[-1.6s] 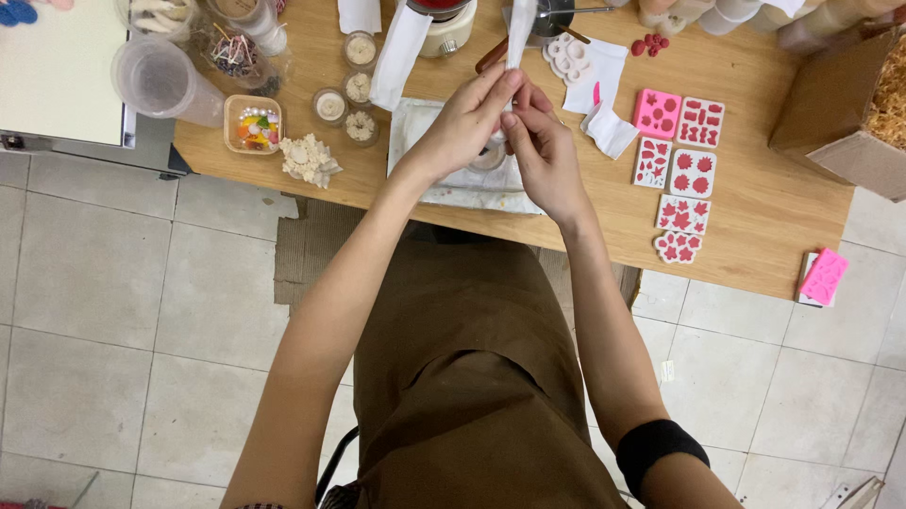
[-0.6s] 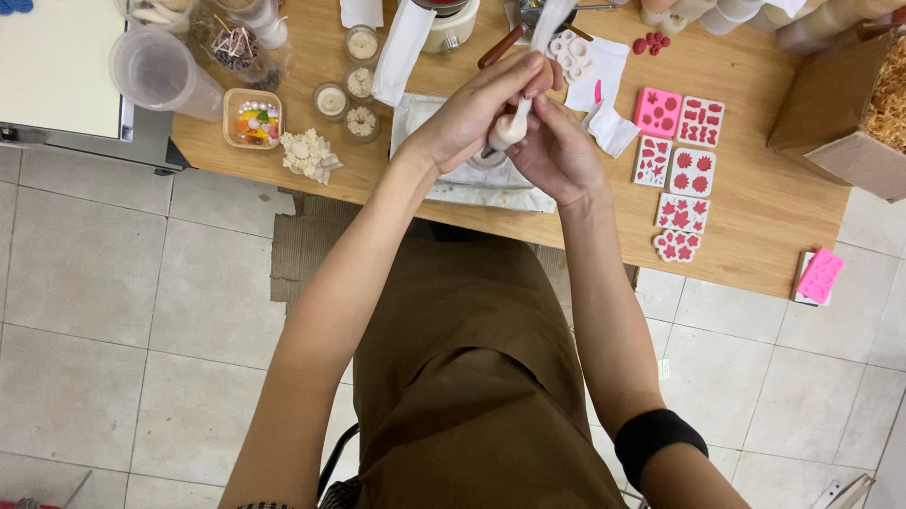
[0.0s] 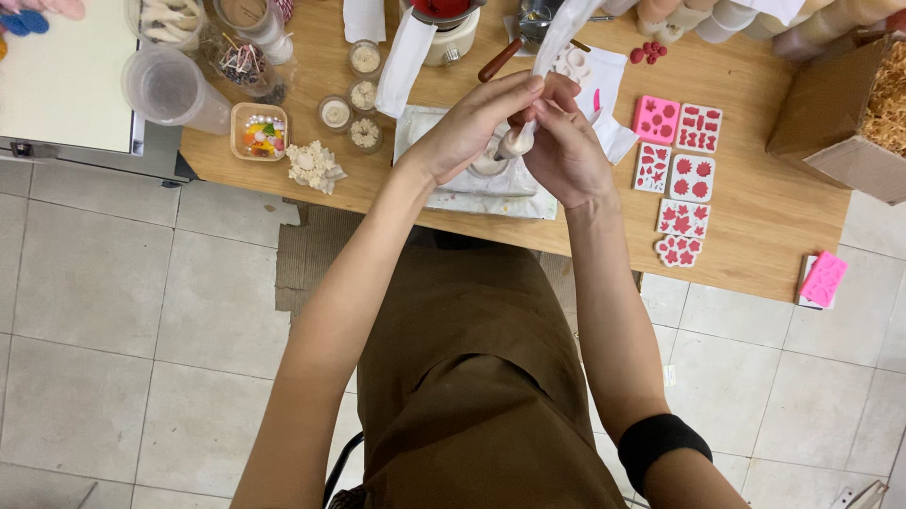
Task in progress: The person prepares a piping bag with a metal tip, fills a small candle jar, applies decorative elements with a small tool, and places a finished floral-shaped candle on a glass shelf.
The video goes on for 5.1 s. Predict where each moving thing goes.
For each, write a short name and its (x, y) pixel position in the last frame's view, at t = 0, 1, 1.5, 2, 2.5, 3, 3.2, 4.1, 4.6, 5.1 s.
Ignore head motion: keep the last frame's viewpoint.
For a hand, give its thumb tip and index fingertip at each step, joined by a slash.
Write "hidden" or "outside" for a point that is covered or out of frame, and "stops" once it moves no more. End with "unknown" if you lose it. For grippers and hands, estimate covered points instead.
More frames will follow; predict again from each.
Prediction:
white piping bag with metal tip: (521, 136) (518, 127) (502, 121) (495, 129) (498, 131) stops
left hand: (534, 86)/(565, 98) (536, 93)/(553, 101) (506, 85)/(527, 106) (492, 51)/(499, 89) (504, 54)/(504, 92) (504, 61)/(503, 99) (505, 62)/(505, 100) (513, 63)/(511, 102) stops
right hand: (543, 103)/(537, 100) (522, 127)/(506, 129) (510, 131)/(498, 135) (502, 139)/(492, 134) stops

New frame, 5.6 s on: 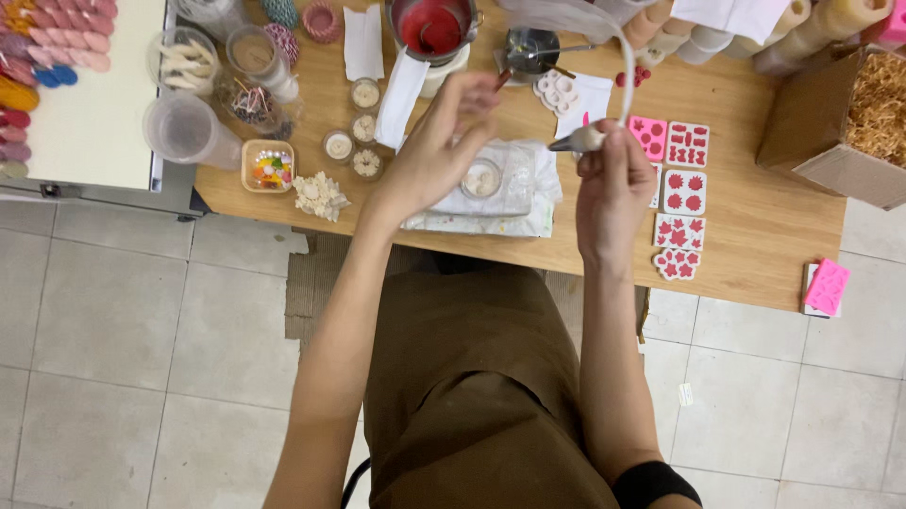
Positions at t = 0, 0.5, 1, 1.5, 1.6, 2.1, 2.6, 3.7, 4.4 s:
white piping bag with metal tip: (592, 137) (648, 138) (539, 143) (494, 128) (488, 131) (510, 147) (487, 175) (505, 213) (493, 214)
left hand: (494, 124)/(488, 82) (503, 196)/(458, 150) (491, 157)/(488, 127) (496, 57)/(505, 89) (495, 52)/(506, 84) (512, 79)/(522, 70) (463, 163)/(505, 151) (495, 198)/(525, 202) (478, 182)/(527, 187)
right hand: (616, 134)/(598, 125) (681, 142)/(663, 129) (543, 148)/(528, 151) (495, 147)/(485, 147) (496, 148)/(486, 140) (511, 148)/(498, 141) (497, 197)/(498, 181) (499, 227)/(513, 223) (503, 242)/(518, 204)

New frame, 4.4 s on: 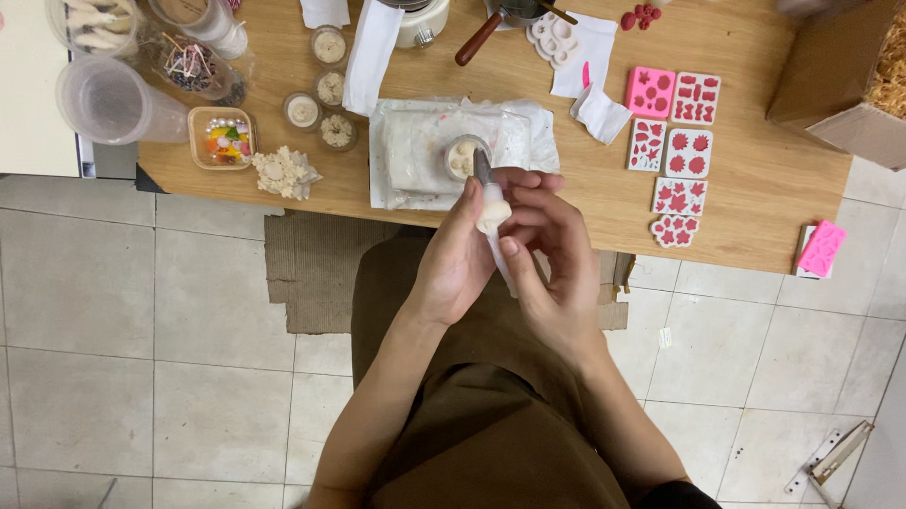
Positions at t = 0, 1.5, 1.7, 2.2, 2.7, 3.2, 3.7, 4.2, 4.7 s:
white piping bag with metal tip: (493, 212) (513, 236) (513, 240) (514, 249) (510, 246) (514, 243) (503, 242) (509, 253) (507, 260)
left hand: (474, 178)/(534, 178) (486, 225)/(506, 202) (486, 227)/(510, 204) (490, 233)/(512, 212) (488, 231)/(513, 211) (484, 230)/(515, 205) (471, 221)/(496, 222) (478, 229)/(503, 221) (479, 232)/(506, 229)
right hand: (504, 244)/(522, 198) (501, 283)/(515, 216) (508, 281)/(517, 220) (514, 299)/(520, 236) (495, 323)/(521, 240) (518, 317)/(550, 234) (498, 285)/(513, 212) (497, 305)/(505, 236) (503, 322)/(507, 251)

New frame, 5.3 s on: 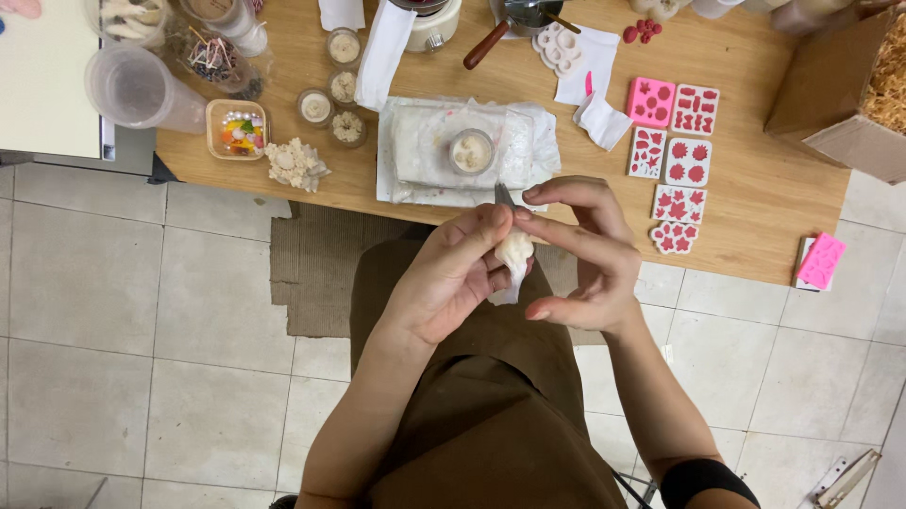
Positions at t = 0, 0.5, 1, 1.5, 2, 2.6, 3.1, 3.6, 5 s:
white piping bag with metal tip: (514, 246) (520, 256) (501, 229) (505, 219) (508, 231) (508, 238) (506, 230) (508, 246) (501, 227)
left hand: (496, 213)/(515, 221) (499, 218)/(529, 227) (470, 202)/(512, 195) (479, 209)/(504, 190) (482, 211)/(505, 204) (486, 212)/(514, 208) (484, 208)/(509, 204) (490, 215)/(516, 218) (472, 203)/(505, 192)
right hand: (531, 314)/(529, 219) (545, 326)/(522, 254) (533, 273)/(551, 192) (501, 256)/(530, 192) (500, 259)/(517, 212) (501, 263)/(513, 229) (493, 260)/(516, 241) (525, 306)/(516, 232) (519, 265)/(541, 220)

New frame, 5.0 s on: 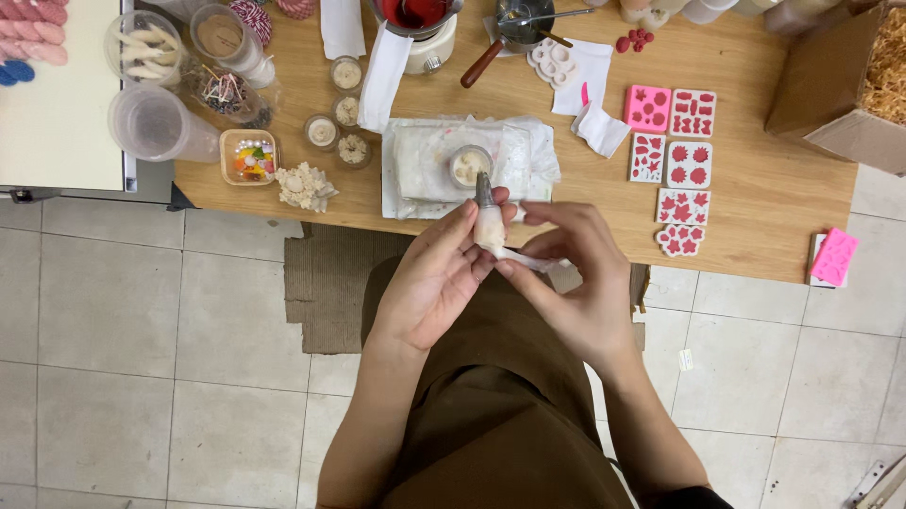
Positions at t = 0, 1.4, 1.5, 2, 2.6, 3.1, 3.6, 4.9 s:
white piping bag with metal tip: (490, 230) (501, 254) (502, 256) (500, 243) (500, 254) (494, 239) (479, 249) (492, 248)
left hand: (461, 209)/(494, 197) (483, 221)/(506, 227) (485, 224)/(508, 226) (477, 217)/(509, 216) (479, 226)/(507, 222) (471, 207)/(510, 201) (467, 214)/(499, 208) (470, 203)/(508, 197)
right hand: (509, 267)/(528, 221) (560, 275)/(504, 243) (558, 280)/(505, 249) (554, 276)/(509, 219) (556, 282)/(498, 252) (586, 292)/(512, 253) (536, 283)/(488, 235) (517, 285)/(502, 223)

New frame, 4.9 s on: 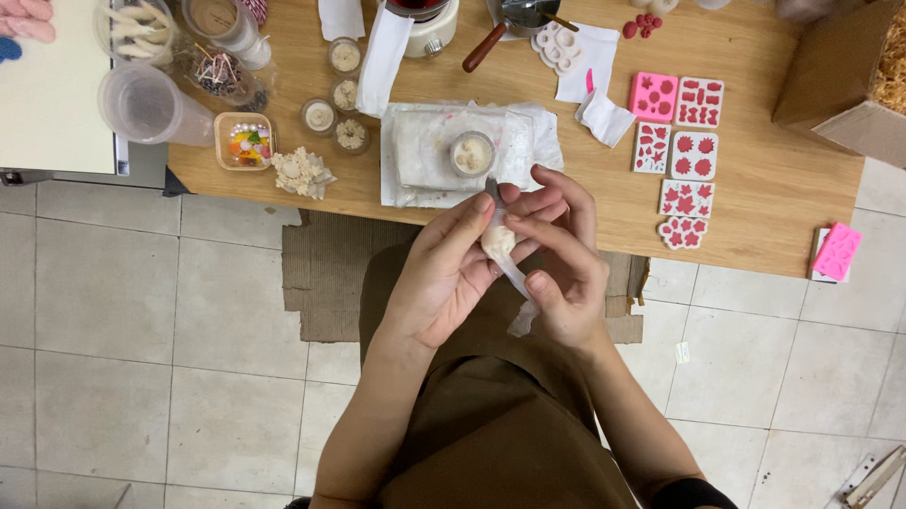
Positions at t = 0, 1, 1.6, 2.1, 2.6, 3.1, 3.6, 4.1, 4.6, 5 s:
white piping bag with metal tip: (498, 242) (532, 239) (545, 241) (546, 241) (547, 248) (549, 251) (551, 254) (554, 264) (536, 262) (534, 264)
left hand: (476, 196)/(515, 189) (506, 250)/(506, 207) (521, 250)/(518, 219) (524, 246)/(521, 216) (524, 250)/(532, 218) (525, 250)/(531, 226) (521, 252)/(531, 235) (528, 271)/(535, 240) (511, 244)/(535, 228) (511, 246)/(529, 235)
right hand: (524, 280)/(510, 216) (512, 249)/(538, 208) (520, 250)/(558, 214) (515, 246)/(560, 223) (515, 248)/(560, 231) (513, 251)/(562, 235) (509, 259)/(555, 249) (520, 268)/(598, 254) (497, 282)/(543, 245) (494, 292)/(558, 252)

